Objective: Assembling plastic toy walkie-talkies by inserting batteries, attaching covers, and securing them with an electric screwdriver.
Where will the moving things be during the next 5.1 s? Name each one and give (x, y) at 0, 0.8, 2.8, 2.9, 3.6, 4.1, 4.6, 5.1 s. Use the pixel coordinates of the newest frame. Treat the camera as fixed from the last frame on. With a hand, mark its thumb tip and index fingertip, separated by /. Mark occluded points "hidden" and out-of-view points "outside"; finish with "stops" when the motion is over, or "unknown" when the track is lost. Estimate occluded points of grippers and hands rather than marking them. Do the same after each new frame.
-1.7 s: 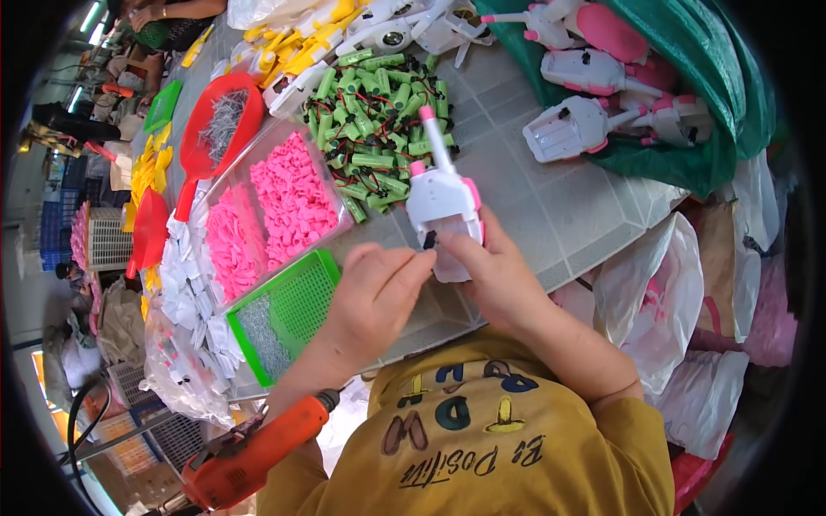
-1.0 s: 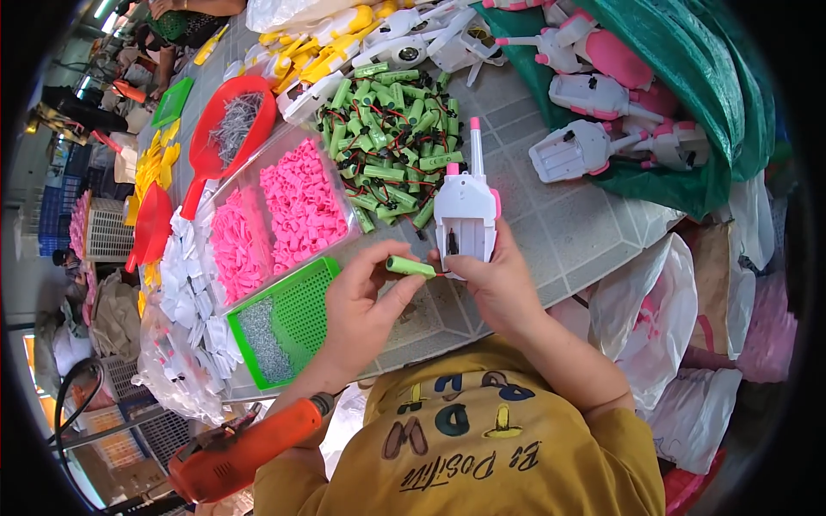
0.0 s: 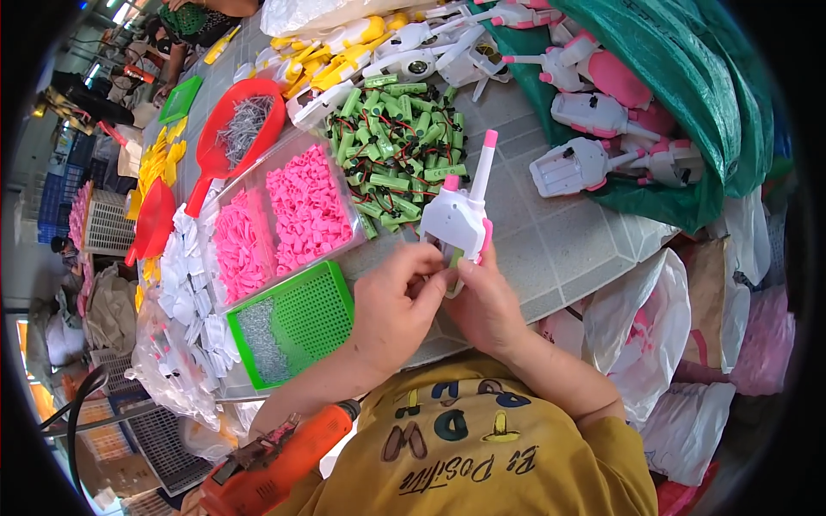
white and pink toy walkie-talkie: (456, 228) (445, 237) (496, 230) (493, 224) (424, 210) (452, 197) (457, 200) (455, 206)
green battery with wire: (454, 262) (457, 264) (514, 247) (512, 240) (430, 235) hidden hidden hidden
white battery cover: hidden hidden hidden hidden (362, 227) (434, 222) (441, 221) (440, 240)
left hand: (445, 276)/(436, 259) (440, 284)/(420, 228) (222, 332)/(205, 324) (231, 330)/(209, 319) (354, 240)/(357, 203) (425, 263)/(415, 199) (428, 267)/(427, 209) (434, 274)/(426, 217)
right hand: (460, 261)/(451, 212) (452, 251)/(446, 208) (504, 259)/(486, 197) (499, 253)/(485, 189) (416, 250)/(423, 169) (463, 231)/(458, 165) (447, 235)/(463, 168) (440, 228)/(454, 174)

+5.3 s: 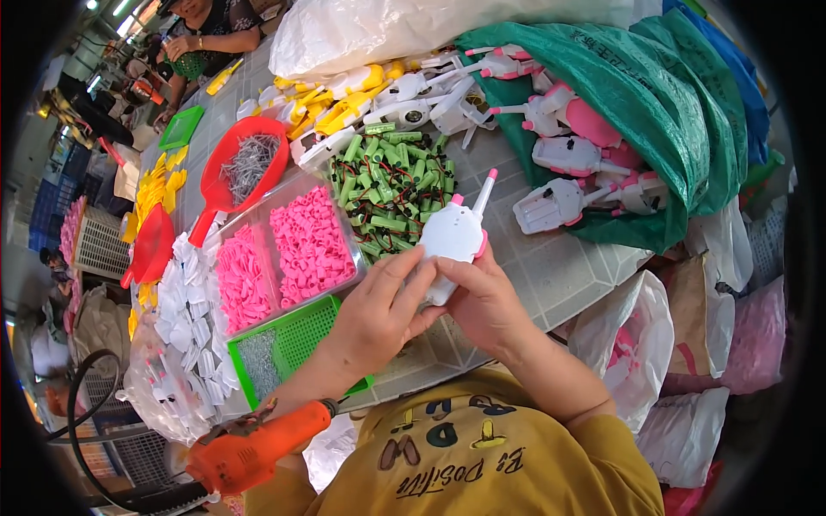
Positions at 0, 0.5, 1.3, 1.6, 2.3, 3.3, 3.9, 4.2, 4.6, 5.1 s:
white and pink toy walkie-talkie: (450, 245) (431, 284) (402, 317) (395, 319) stops
white battery cover: (440, 279) (415, 299) (383, 326) (373, 328) stops
orange electric screwdriver: (257, 448) (257, 448) (257, 448) (202, 404) (227, 418) (249, 409) (255, 399) (257, 401) (254, 407) (251, 429)
left hand: (431, 309)/(429, 259) (398, 311)/(398, 271) (288, 393)/(278, 361) (274, 383)/(263, 365) (283, 394)/(265, 384) (327, 371)/(315, 371) (332, 365)/(319, 361) (333, 365)/(317, 360) (332, 375)/(313, 367) (344, 396)/(317, 389)
right hand: (444, 262)/(447, 221) (461, 292)/(507, 237) (416, 326)/(399, 315) (417, 332)/(400, 307) (410, 340)/(383, 320) (403, 344)/(380, 321) (398, 346)/(380, 322) (397, 346)/(381, 323) (397, 347)/(382, 321) (401, 343)/(395, 329)

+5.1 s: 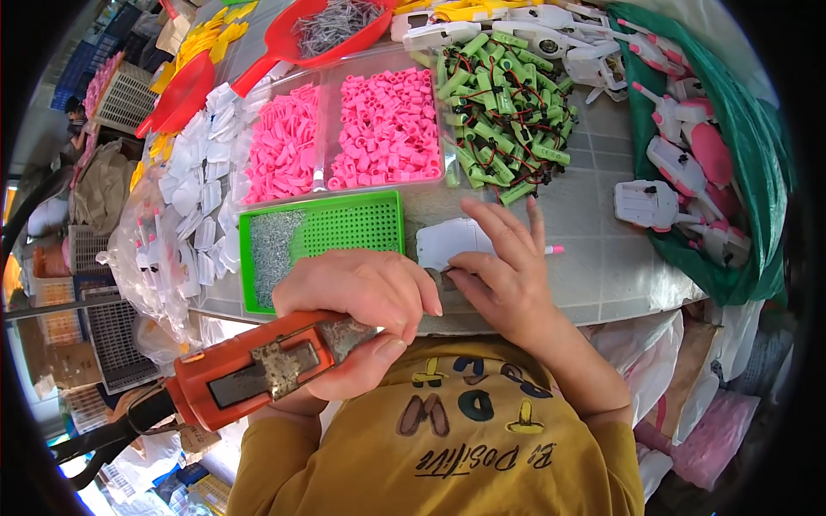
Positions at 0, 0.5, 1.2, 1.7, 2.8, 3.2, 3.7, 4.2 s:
white and pink toy walkie-talkie: (465, 245) (465, 245) (456, 249) (472, 243) (566, 199) (583, 191) (591, 223) (624, 375)
orange electric screwdriver: (265, 365) (253, 347) (286, 267) (247, 366) (382, 420) stops
left hand: (410, 335)/(391, 323) (393, 319)/(377, 308) (400, 264)/(384, 254) (338, 349)/(378, 331) (545, 190)/(539, 131) (544, 188)/(548, 162) (543, 227)/(574, 179) (512, 242)/(541, 228)
right hand: (456, 276)/(461, 258) (443, 290)/(448, 222) (448, 277)/(447, 231) (467, 274)/(466, 217) (544, 214)/(577, 167) (567, 211)/(593, 170) (576, 245)/(618, 212) (627, 383)/(644, 385)

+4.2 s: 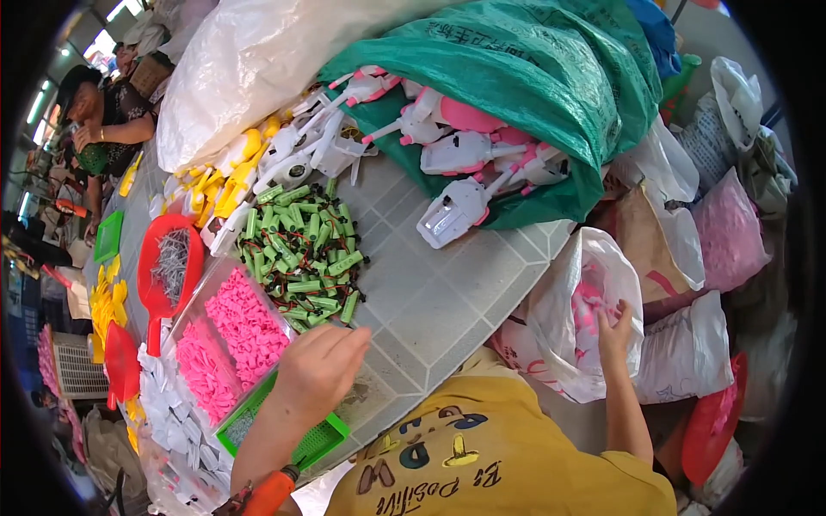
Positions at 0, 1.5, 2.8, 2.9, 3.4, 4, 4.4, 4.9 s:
white and pink toy walkie-talkie: (454, 213) (458, 255) (388, 310) (387, 309) (375, 312) (373, 315) stops
left hand: (359, 353)/(364, 333) (313, 307)/(300, 308) (367, 349)/(368, 335) (366, 350)/(368, 337) (349, 354)/(342, 345) (346, 348)/(336, 345) (343, 348)/(344, 351) (344, 348)/(339, 355)
right hand: (600, 309)/(617, 294) (453, 263)/(451, 231) (376, 317)/(377, 286) (376, 316)/(377, 286) (363, 320)/(363, 288) (361, 322)/(363, 288) (356, 320)/(361, 290) (355, 325)/(363, 295)

